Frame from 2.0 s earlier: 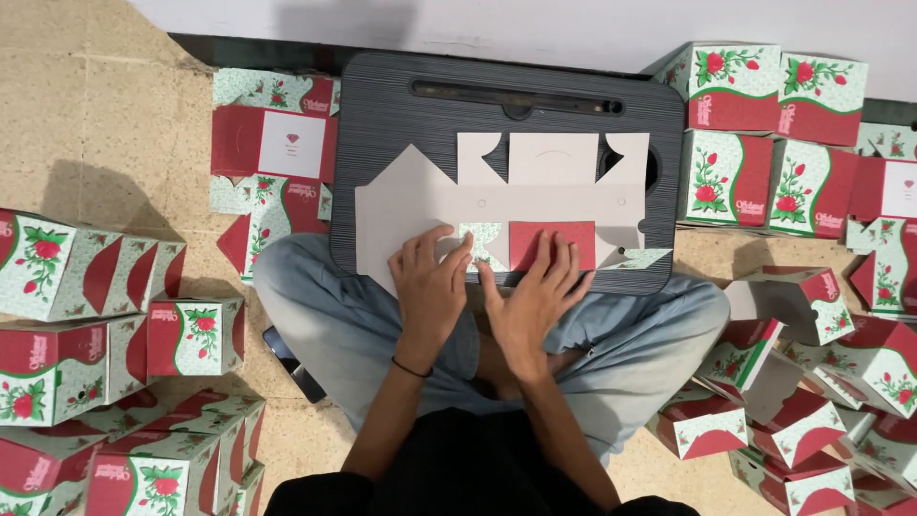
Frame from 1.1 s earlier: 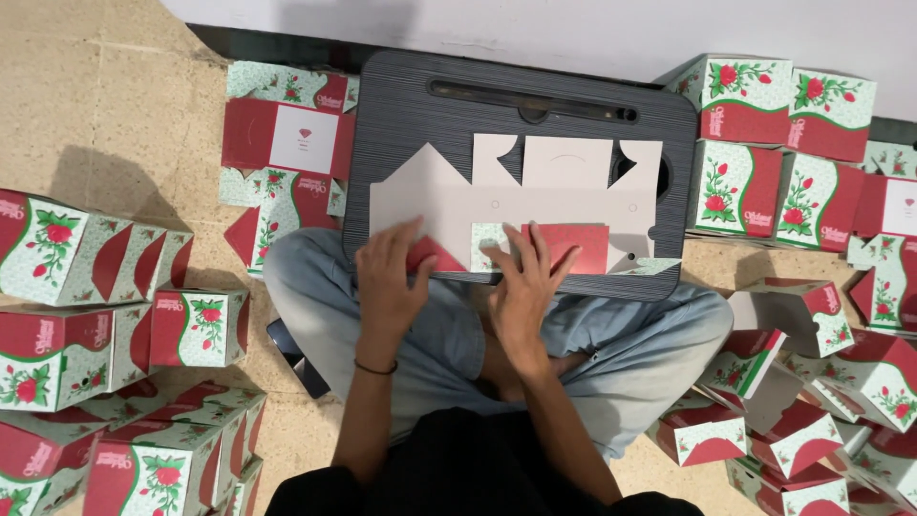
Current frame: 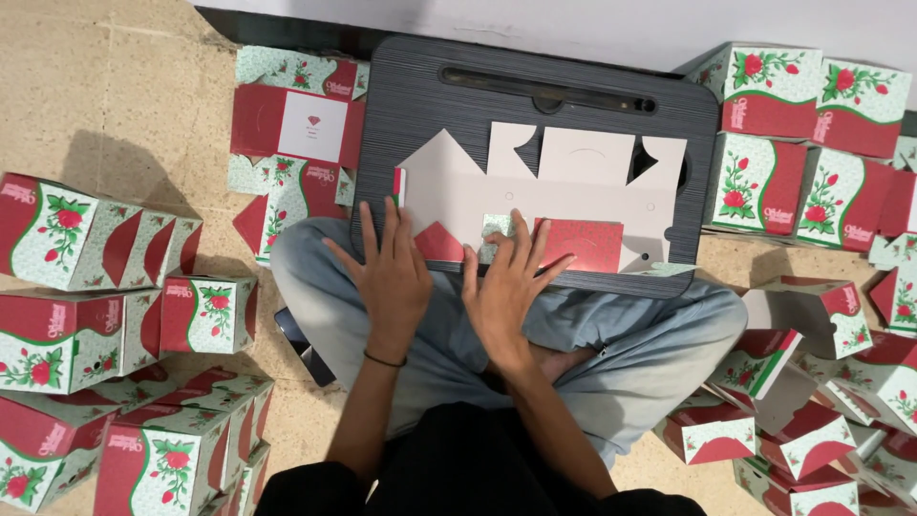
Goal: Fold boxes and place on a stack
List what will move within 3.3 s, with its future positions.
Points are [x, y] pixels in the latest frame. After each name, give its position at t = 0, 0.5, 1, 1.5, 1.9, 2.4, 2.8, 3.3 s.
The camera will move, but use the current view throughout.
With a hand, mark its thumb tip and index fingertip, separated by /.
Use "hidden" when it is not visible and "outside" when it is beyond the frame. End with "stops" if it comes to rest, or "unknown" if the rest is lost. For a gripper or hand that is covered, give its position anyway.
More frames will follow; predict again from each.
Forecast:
red and green floral cardboard box: [537, 202] [539, 202] [540, 203] [529, 206] [467, 236] [445, 320] [468, 322] [632, 235]
left hand: [408, 242]/[407, 210] [389, 203]/[396, 204] [401, 266]/[393, 214] [422, 271]/[428, 241] [345, 280]/[358, 294] [352, 333]/[349, 353] [381, 338]/[384, 335] [437, 301]/[453, 277]
right hand: [468, 247]/[488, 244] [468, 246]/[488, 243] [468, 247]/[488, 245] [518, 321]/[525, 301] [682, 331]/[692, 322] [530, 352]/[539, 275] [532, 362]/[524, 349] [677, 272]/[686, 273]

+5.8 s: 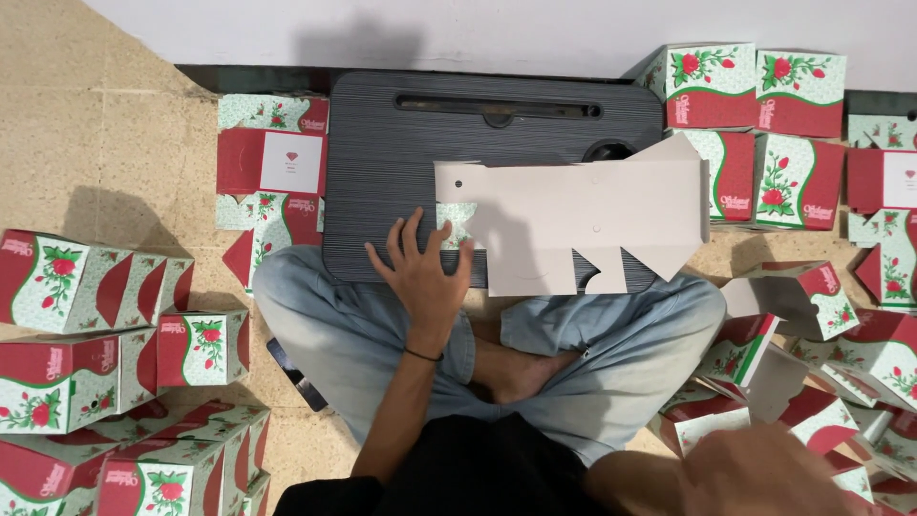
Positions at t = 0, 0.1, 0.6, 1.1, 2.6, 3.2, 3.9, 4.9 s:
red and green floral cardboard box: [573, 215] [573, 217] [542, 224] [538, 205] [463, 196] stops
left hand: [467, 240]/[449, 229] [454, 239]/[449, 229] [416, 241]/[427, 230] [455, 238]/[434, 227] [396, 230]/[425, 224] [480, 231]/[438, 206] [469, 236]/[444, 217] [512, 244]/[485, 240]

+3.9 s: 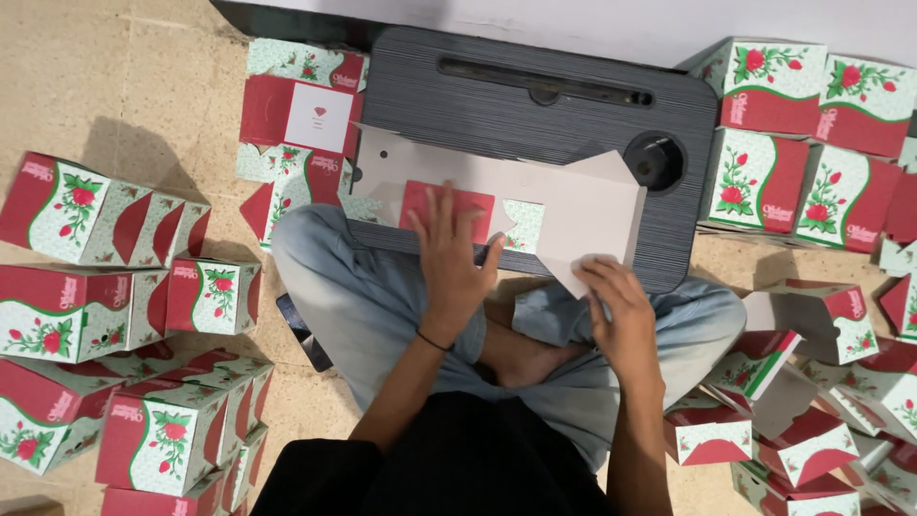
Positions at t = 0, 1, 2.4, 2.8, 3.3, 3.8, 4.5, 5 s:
red and green floral cardboard box: [499, 204] [504, 199] [512, 211] [504, 213] [536, 336] [536, 281] [488, 168] [492, 152]
left hand: [505, 235]/[482, 212] [549, 250]/[522, 243] [510, 443]/[501, 478] [315, 300]/[327, 328] [422, 292]/[487, 320] [510, 362]/[516, 333] [516, 245]/[499, 231] [515, 189]/[508, 182]
right hand: [584, 291]/[573, 268] [591, 258]/[656, 244] [491, 267]/[543, 222] [495, 255]/[496, 238] [632, 358]/[620, 351] [700, 288]/[677, 259] [605, 236]/[601, 235] [601, 211]/[593, 206]

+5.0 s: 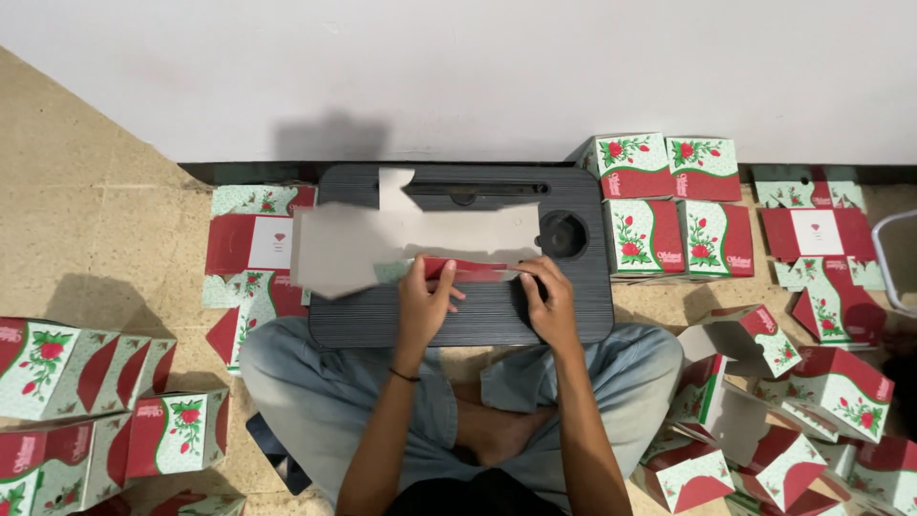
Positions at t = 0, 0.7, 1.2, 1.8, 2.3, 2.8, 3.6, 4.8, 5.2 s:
red and green floral cardboard box: [423, 241] [421, 238] [426, 239] [432, 244] [431, 248] [446, 245] [465, 253] [484, 250] [471, 251]
left hand: [448, 267]/[443, 263] [461, 272]/[452, 277] [461, 278]/[450, 256] [408, 293]/[394, 270] [441, 286]/[433, 284] [463, 285]/[468, 282] [404, 250]/[412, 242] [453, 290]/[447, 295] [461, 289]/[454, 301]
right hand: [522, 272]/[514, 269] [503, 271]/[493, 269] [499, 277]/[495, 270] [501, 276]/[498, 275] [496, 283]/[489, 289] [498, 286]/[487, 292] [546, 291]/[542, 286] [496, 286]/[494, 279] [487, 287]/[483, 286]

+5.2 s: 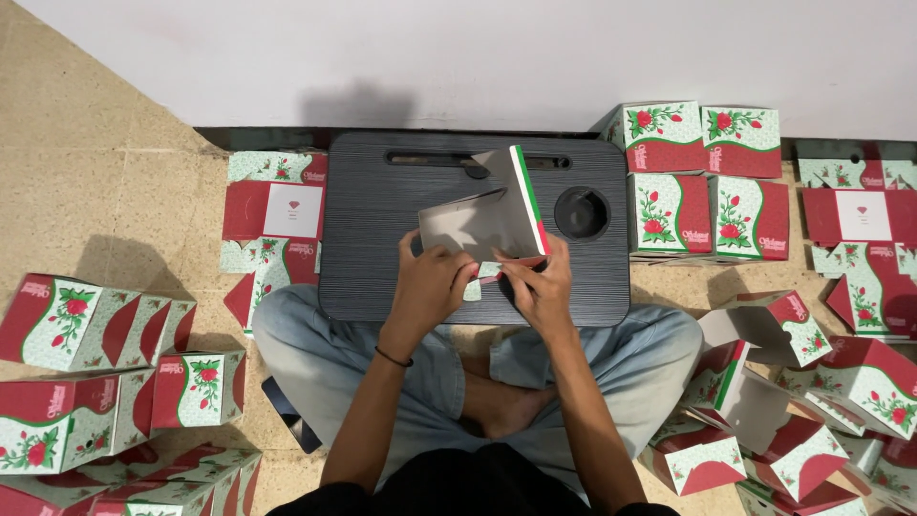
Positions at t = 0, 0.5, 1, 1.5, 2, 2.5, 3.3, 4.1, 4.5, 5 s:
red and green floral cardboard box: [487, 225] [475, 226] [480, 230] [477, 237] [477, 237] [478, 233] [483, 216] [494, 218] [536, 227] [542, 231]
left hand: [475, 264]/[468, 277] [469, 262]/[466, 264] [465, 259]/[462, 259] [461, 287]/[446, 293] [468, 279]/[470, 275] [475, 275]/[477, 266] [499, 287]/[493, 259] [446, 166]/[456, 130] [491, 211]/[502, 182] [500, 251]/[501, 209]
right hand: [503, 264]/[499, 263] [494, 274]/[483, 268] [493, 273]/[496, 272] [499, 271]/[502, 268] [496, 273]/[501, 276] [493, 271]/[498, 273] [501, 264]/[493, 263] [562, 256]/[586, 221] [601, 238]/[605, 196] [606, 264]/[601, 217]

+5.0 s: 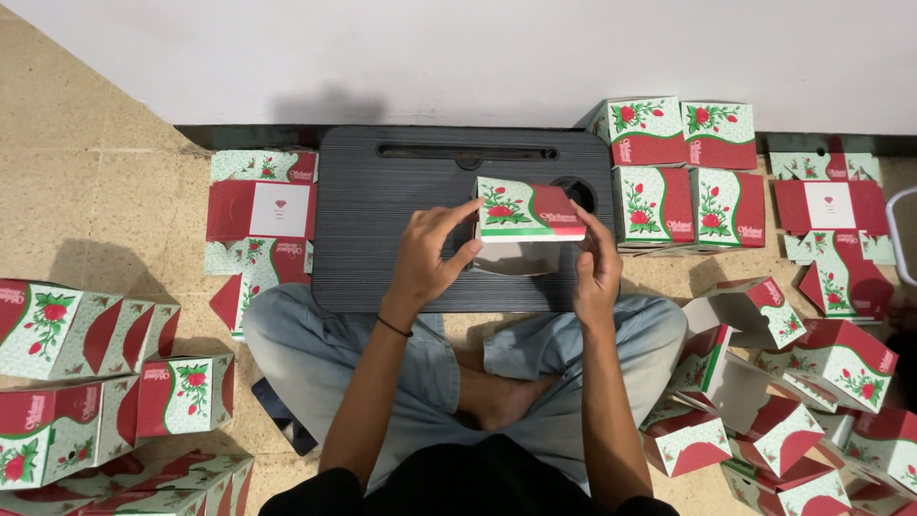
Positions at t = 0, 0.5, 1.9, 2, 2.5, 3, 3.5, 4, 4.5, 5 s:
red and green floral cardboard box: [524, 222] [517, 224] [509, 225] [508, 226] [508, 227] [332, 286] [157, 392] [155, 380] [152, 387] [148, 386]
left hand: [484, 242]/[484, 201] [474, 244]/[480, 208] [476, 274]/[479, 255] [478, 276]/[479, 256] [494, 305]/[459, 190] [384, 319]/[299, 305] [195, 369]/[141, 426] [196, 386]/[167, 389] [186, 347]/[166, 341] [242, 297]/[207, 289]
right hand: [587, 253]/[580, 208] [567, 242]/[567, 211] [544, 268]/[544, 257] [542, 270]/[545, 256] [557, 260]/[554, 249] [561, 262]/[579, 243] [542, 265]/[548, 251] [539, 263]/[539, 257] stops

